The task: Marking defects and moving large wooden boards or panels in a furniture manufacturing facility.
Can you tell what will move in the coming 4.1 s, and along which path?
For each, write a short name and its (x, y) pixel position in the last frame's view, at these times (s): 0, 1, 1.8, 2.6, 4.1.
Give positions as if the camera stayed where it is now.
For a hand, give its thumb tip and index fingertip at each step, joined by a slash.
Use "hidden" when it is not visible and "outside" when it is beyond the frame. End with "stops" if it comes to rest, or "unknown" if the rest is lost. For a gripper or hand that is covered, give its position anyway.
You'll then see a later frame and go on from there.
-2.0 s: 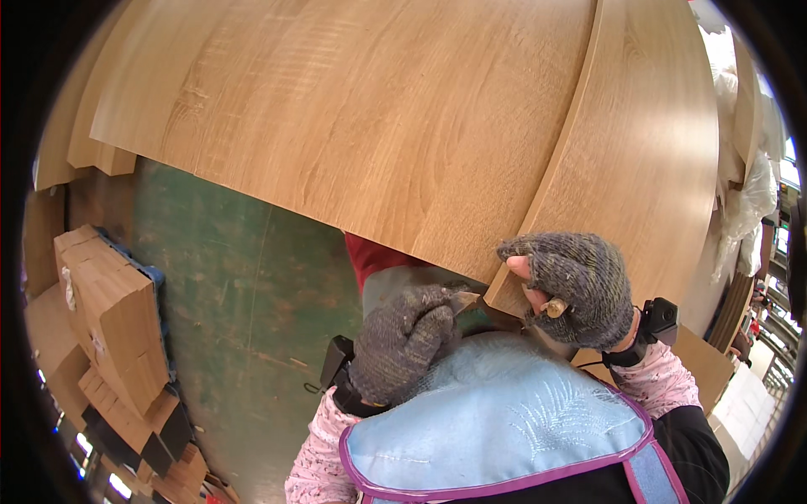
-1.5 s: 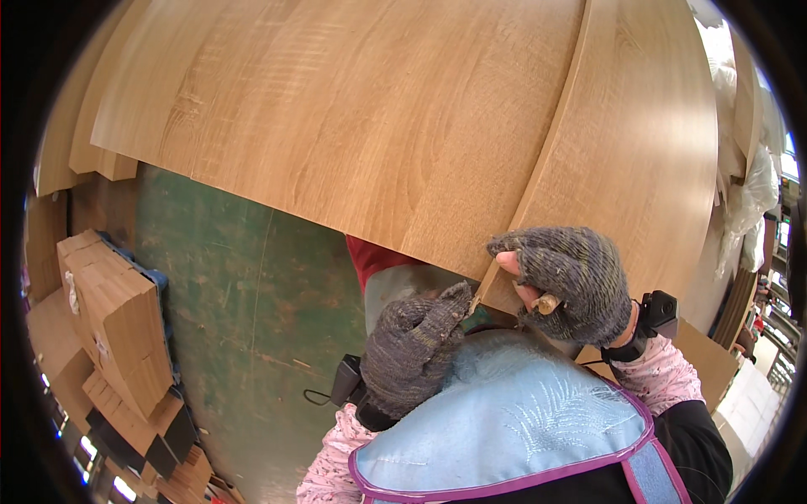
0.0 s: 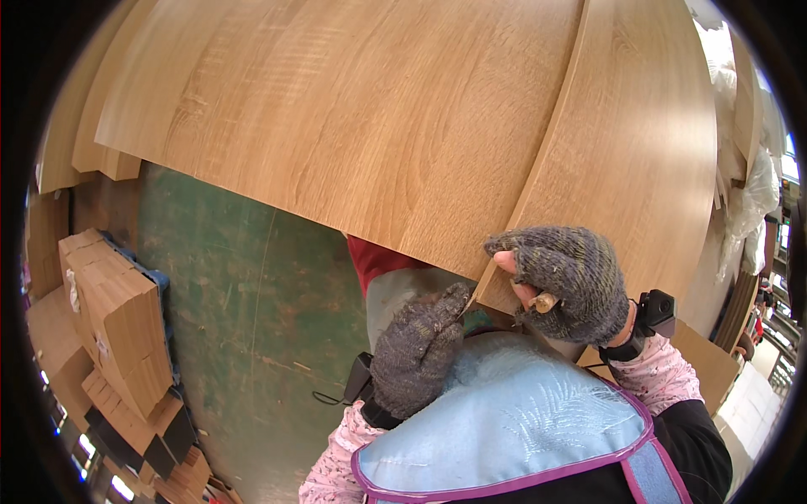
large oak-grain panel: (627, 111) (647, 122) (647, 111) (594, 113) (620, 90)
small flat tan scraper: (469, 304) (487, 320) (465, 267) (449, 226) (487, 186)
tan touch-up crayon: (543, 302) (551, 289) (606, 247) (658, 258) (653, 258)
left hand: (454, 330)/(460, 296) (468, 338)/(474, 309) (445, 293)/(452, 274) (434, 227)/(427, 226) (481, 179)/(484, 204)
right hand: (514, 295)/(501, 263) (529, 279)/(509, 244) (585, 243)/(587, 219) (651, 249)/(650, 239) (644, 245)/(643, 236)

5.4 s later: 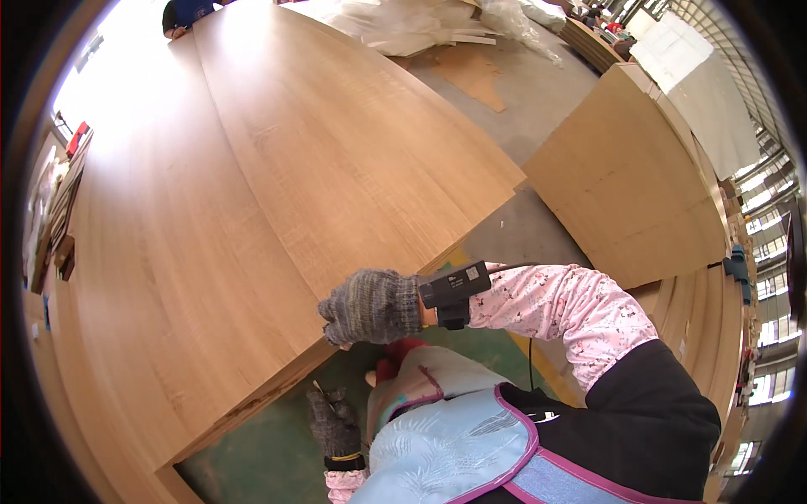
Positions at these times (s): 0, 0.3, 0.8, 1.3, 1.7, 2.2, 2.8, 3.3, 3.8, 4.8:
large oak-grain panel: (340, 139) (333, 125) (402, 265) (402, 265) (402, 265) (402, 265) (402, 265) (402, 265) (402, 265) (396, 255)
small flat tan scraper: (319, 388) (322, 383) (366, 347) (481, 355) (528, 371) (518, 348) (528, 353) (522, 347) (531, 351) (544, 338)
tan touch-up crayon: (344, 344) (346, 327) (543, 222) (523, 240) (506, 321) (499, 299) stops
left hand: (310, 392)/(332, 396) (314, 388)/(341, 392) (360, 357)/(379, 357) (483, 367)/(488, 362) (536, 380)/(535, 375) (528, 354)/(528, 349) (541, 367)/(528, 361) (536, 359)/(534, 356) (543, 368)/(538, 360) (547, 360)/(542, 345)
right hand: (351, 337)/(346, 327) (360, 329)/(350, 321) (524, 221)/(528, 219) (511, 256)/(513, 242) (507, 325)/(502, 320) (501, 304)/(492, 298) stops

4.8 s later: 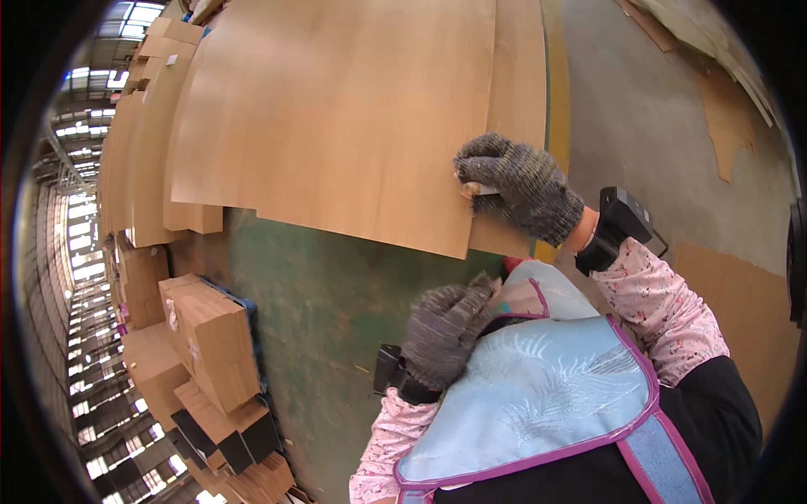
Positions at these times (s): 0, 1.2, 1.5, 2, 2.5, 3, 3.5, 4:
large oak-grain panel: (391, 63) outside outside outside stops
small flat tan scraper: (493, 286) (305, 181) (306, 178) (289, 285) (247, 268) (218, 286) (200, 297) hidden
tan touch-up crayon: (472, 189) (551, 212) (591, 195) (299, 148) (195, 200) (170, 209) (153, 221) (146, 205)
left hand: (472, 308)/(480, 284) (305, 185)/(305, 191) (314, 185)/(308, 189) (291, 286)/(301, 281) (254, 273)/(258, 272) (308, 341)/(316, 346) (200, 296)/(206, 299) (186, 277)/(190, 283)
right hand: (476, 198)/(465, 174) (539, 227)/(561, 178) (601, 190)/(595, 149) (294, 163)/(287, 137) (196, 208)/(194, 200) (170, 216)/(172, 213) (154, 226)/(155, 223) (146, 210)/(147, 207)

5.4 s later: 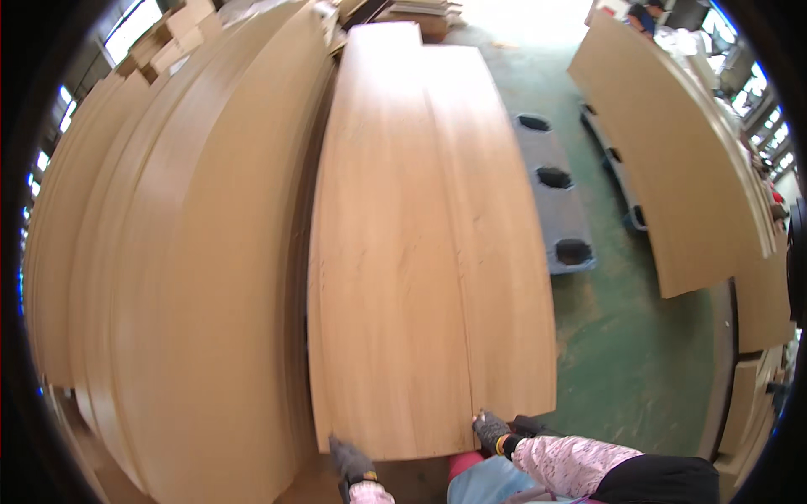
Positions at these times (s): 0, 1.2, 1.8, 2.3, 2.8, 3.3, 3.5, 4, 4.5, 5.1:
large oak-grain panel: (381, 208) (408, 209) (366, 213) (348, 210) (333, 194) (329, 187) (334, 184) (387, 184) (465, 212) (476, 284)
tan touch-up crayon: (479, 418) (518, 405) hidden hidden hidden hidden hidden (411, 452) (543, 434) (559, 418)
left hand: (344, 460)/(333, 454) (362, 452)/(359, 445) (331, 457)/(328, 449) (311, 449)/(307, 443) (276, 468)/(267, 460) (285, 489)/(262, 470) (307, 494)/(284, 481) outside/(370, 503) (454, 469)/(445, 462) (401, 461)/(402, 462)
right hand: (463, 426)/(469, 423) (504, 412)/(506, 413) (474, 425)/(480, 423) (442, 430)/(444, 429) (413, 427)/(420, 424) (403, 431)/(410, 430) (395, 433)/(401, 433) (407, 459)/(405, 458) (526, 451)/(533, 438) (568, 399)/(569, 407)

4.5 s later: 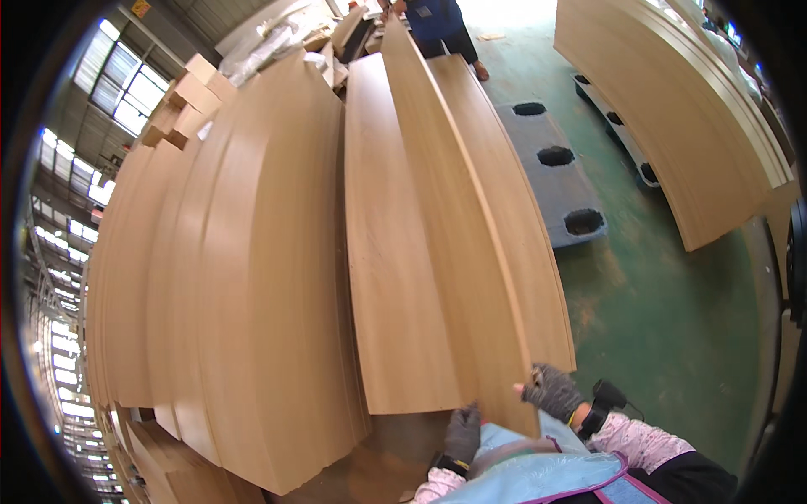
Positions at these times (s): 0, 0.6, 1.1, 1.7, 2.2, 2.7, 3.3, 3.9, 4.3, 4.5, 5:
large oak-grain panel: (454, 202) (486, 256) (486, 274) (471, 215) (449, 183) (490, 163) (705, 135) (745, 118) (760, 119) (762, 121) hidden
tan touch-up crayon: (536, 375) (555, 363) (571, 353) (565, 354) hidden hidden hidden hidden hidden hidden hidden
left hand: (473, 412)/(468, 407) (443, 415)/(445, 417) (442, 408)/(444, 406) (444, 411)/(433, 402) (403, 404)/(412, 407) (397, 396)/(392, 394) (668, 296)/(660, 303) (741, 200)/(734, 205) (766, 188)/(765, 197) (768, 184)/(768, 191) (776, 184)/(773, 181)
right hand: (518, 389)/(530, 381) (574, 349)/(577, 358) (560, 353)/(564, 364) (553, 356)/(561, 363) (544, 352)/(551, 360) (582, 336)/(581, 340) (722, 235)/(717, 234) (759, 183)/(755, 186) (766, 174)/(763, 175) (770, 173)/(768, 176) (781, 165)/(780, 169)

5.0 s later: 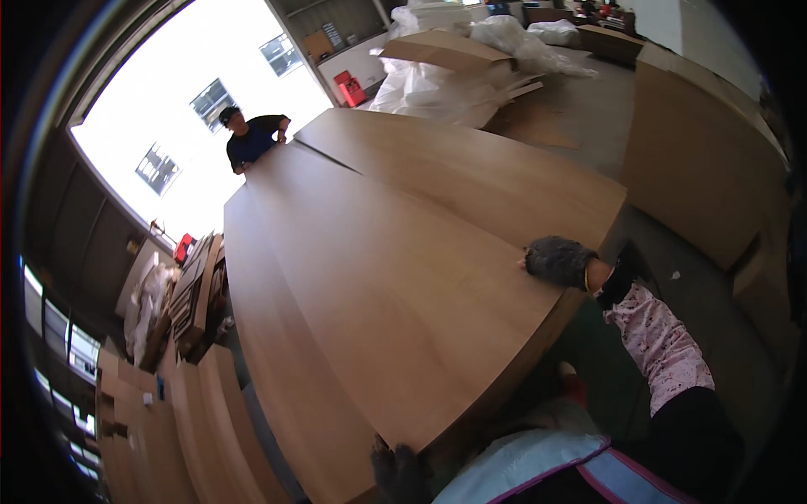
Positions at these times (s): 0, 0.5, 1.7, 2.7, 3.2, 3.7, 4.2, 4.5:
large oak-grain panel: (366, 258) (441, 210) (476, 216) (485, 205) (490, 197) (489, 187) (372, 298) (372, 298)
small flat tan scraper: hidden (486, 376) (475, 327) (518, 328) (522, 325) (550, 310) outside outside
left hand: (397, 448)/(393, 442) (517, 380)/(496, 372) (506, 331)/(470, 329) (546, 331)/(499, 310) (543, 328)/(498, 312) (565, 324)/(529, 305) outside outside
right hand: (521, 269)/(531, 267) (570, 215)/(571, 212) (599, 195)/(603, 207) (614, 217)/(598, 196) (615, 215)/(604, 199) (622, 198)/(617, 194) (552, 403)/(546, 396) (413, 486)/(417, 483)

